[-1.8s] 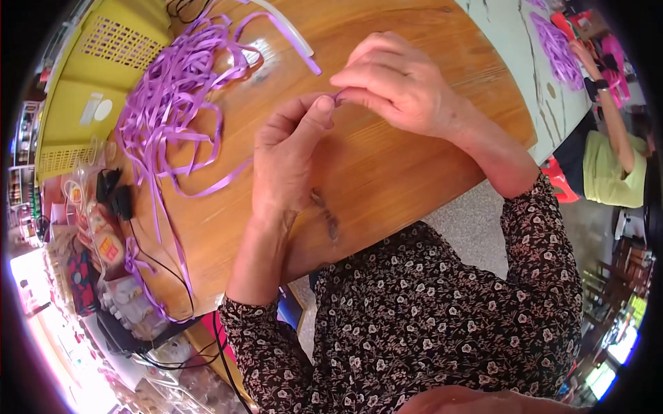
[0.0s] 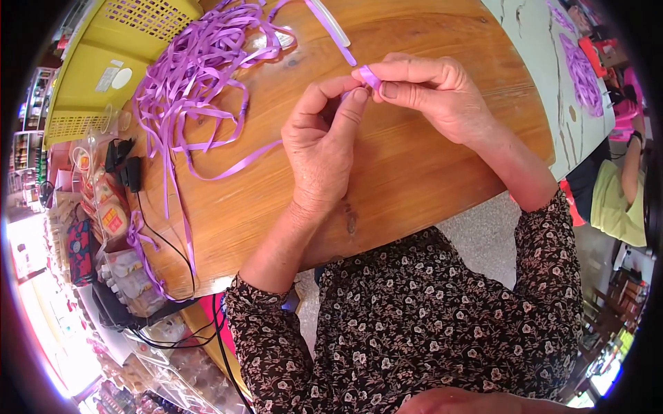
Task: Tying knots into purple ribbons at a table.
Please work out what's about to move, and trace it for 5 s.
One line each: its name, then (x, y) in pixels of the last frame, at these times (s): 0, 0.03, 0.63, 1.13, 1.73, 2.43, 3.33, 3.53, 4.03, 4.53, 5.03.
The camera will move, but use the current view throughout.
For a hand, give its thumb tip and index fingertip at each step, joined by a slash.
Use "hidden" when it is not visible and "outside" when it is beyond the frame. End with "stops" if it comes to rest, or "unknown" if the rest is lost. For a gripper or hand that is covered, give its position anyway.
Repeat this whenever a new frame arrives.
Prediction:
purple ribbon: (368, 79) (369, 78) (356, 86) (362, 88) (363, 107) (361, 95) (381, 100) (377, 95) (366, 90) (376, 95) (371, 95)
left hand: (360, 94)/(360, 81) (360, 95)/(360, 82) (365, 96)/(364, 94) (359, 96)/(364, 90) (367, 106)/(367, 105) (365, 98)/(363, 94) (380, 110)/(382, 98) (378, 105)/(379, 94) (357, 97)/(367, 90) stops
right hand: (385, 92)/(360, 77) (385, 91)/(360, 75) (375, 102)/(362, 85) (375, 104)/(366, 89) (384, 93)/(374, 97) (381, 98)/(386, 92) (393, 87)/(384, 90) (392, 84)/(382, 88) (400, 102)/(390, 88) (401, 100)/(404, 95) (392, 97)/(390, 95)

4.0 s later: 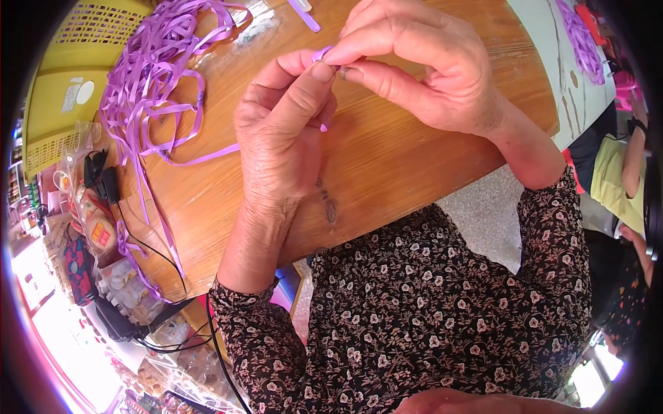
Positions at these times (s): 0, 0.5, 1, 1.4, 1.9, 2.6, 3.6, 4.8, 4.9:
purple ribbon: (322, 55) (340, 60) (334, 61) (342, 62) (336, 55) (330, 60) (339, 57) (215, 174) (216, 172)
left hand: (315, 66)/(328, 55) (329, 66)/(331, 58) (322, 68)/(330, 60) (335, 71)/(341, 61) (325, 73)/(326, 68) (310, 67)/(305, 68) (321, 76)/(314, 75) (326, 90)/(333, 90) (331, 87)/(338, 88)
right hand: (369, 65)/(349, 48) (372, 62)/(374, 56) (360, 61)/(355, 58) (373, 64)/(374, 60) (370, 52)/(359, 35) (377, 50)/(374, 37) (367, 51)/(354, 30) (352, 90)/(353, 82) (356, 92)/(358, 82)

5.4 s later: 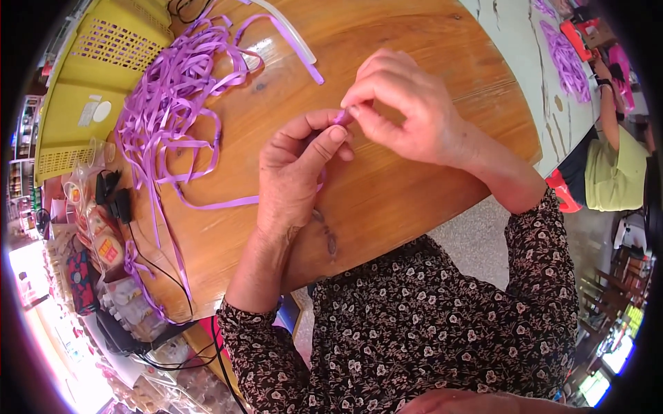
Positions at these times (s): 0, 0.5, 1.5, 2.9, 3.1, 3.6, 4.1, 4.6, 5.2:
purple ribbon: (340, 118) (322, 177) (317, 143) (299, 120) (299, 121) (309, 124) (247, 110) (248, 116) (336, 126)
left hand: (340, 129)/(345, 119) (336, 129)/(344, 122) (269, 109)/(267, 102) (294, 144)/(312, 133) (298, 135)/(318, 130) (296, 127)/(305, 121) (123, 193)/(124, 185) (107, 252)/(106, 241) (159, 187)/(157, 171)
right hand: (360, 109)/(358, 103) (357, 133)/(329, 118) (381, 68)/(375, 64) (323, 146)/(318, 132) (329, 126)/(322, 120) (328, 111)/(317, 106) (417, 64)/(415, 58) (484, 32)/(481, 24) (542, 24)/outside

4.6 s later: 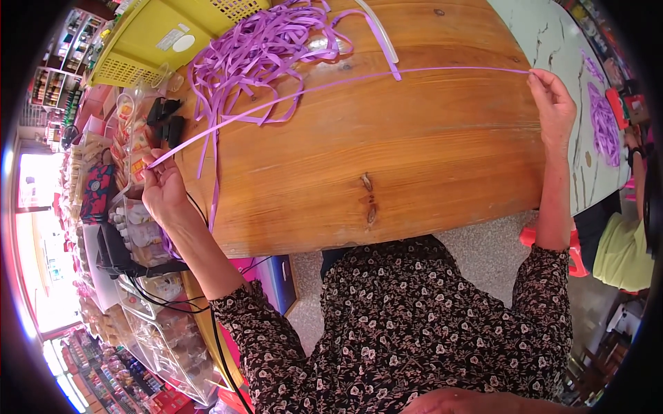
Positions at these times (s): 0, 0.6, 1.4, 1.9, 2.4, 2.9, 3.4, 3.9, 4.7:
purple ribbon: (337, 84) (406, 113) (412, 169) (414, 171) (428, 168) (432, 169) (442, 106) (398, 181) (422, 166)
left hand: (140, 170)/(144, 159) (238, 113)/(240, 100) (367, 119)/(365, 101) (389, 123)/(392, 115) (404, 123)/(409, 119) (409, 113)/(409, 91) (337, 72)/(350, 56) (328, 78)/(332, 55) (387, 126)/(393, 106)
right hand: (532, 76)/(531, 69) (581, 78)/(573, 54) (421, 116)/(406, 84) (411, 134)/(405, 114) (428, 104)/(417, 90) (427, 104)/(414, 87) (411, 163)/(410, 151) (417, 134)/(408, 113) (454, 114)/(437, 88)

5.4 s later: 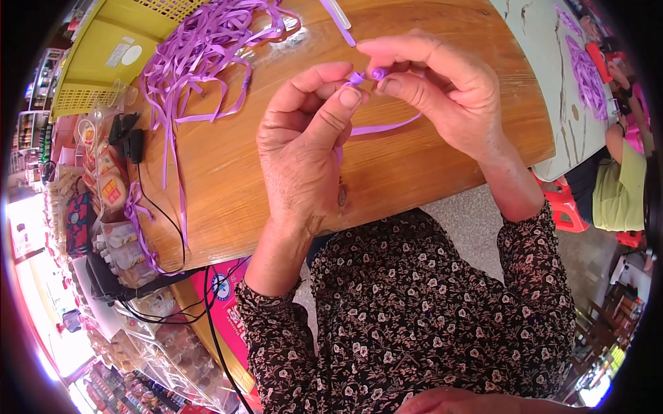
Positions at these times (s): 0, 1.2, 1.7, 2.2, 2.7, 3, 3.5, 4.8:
purple ribbon: (381, 128) (382, 136) (386, 132) (390, 130) (391, 134) (385, 135) (383, 138) (384, 143)
left hand: (350, 89)/(346, 70) (358, 101)/(354, 87) (362, 107)/(356, 94) (374, 116)/(369, 105) (350, 93)/(354, 88) (350, 100)/(359, 100) (365, 115)/(368, 102) (362, 123)/(365, 112)
right hand: (385, 82)/(364, 55) (389, 94)/(381, 80) (391, 97)/(387, 84) (395, 103)/(390, 94) (385, 100)/(372, 77) (383, 79)/(376, 73) (388, 103)/(373, 82) (387, 122)/(377, 104)

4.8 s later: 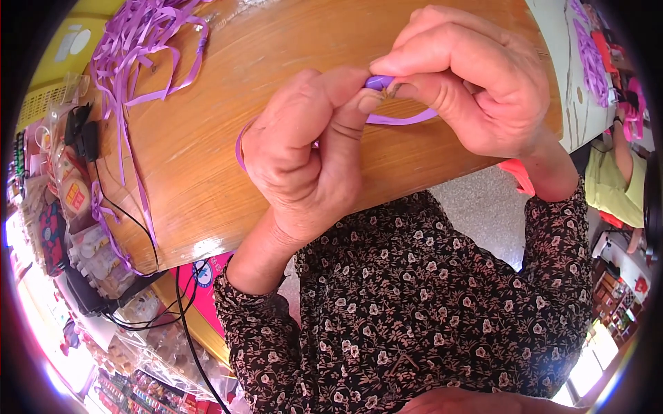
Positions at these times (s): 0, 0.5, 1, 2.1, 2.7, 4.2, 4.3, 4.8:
purple ribbon: (394, 121) (401, 133) (394, 129) (548, 25) (575, 51) stops
purple ribbon: outside outside outside outside outside (279, 28) (302, 17) (309, 2)
left hand: (360, 90)/(366, 75) (366, 105)/(374, 93) (385, 95)/(366, 88) (326, 93)/(327, 77) (356, 70)/(355, 63) (276, 47)/(272, 26) (288, 43)/(283, 25) (269, 34)/(264, 31)
right hand: (400, 91)/(389, 65) (407, 108)/(400, 92) (411, 89)/(384, 49) (592, 30)/(590, 27) outside (313, 25)/(310, 18) (334, 7)/outside outside

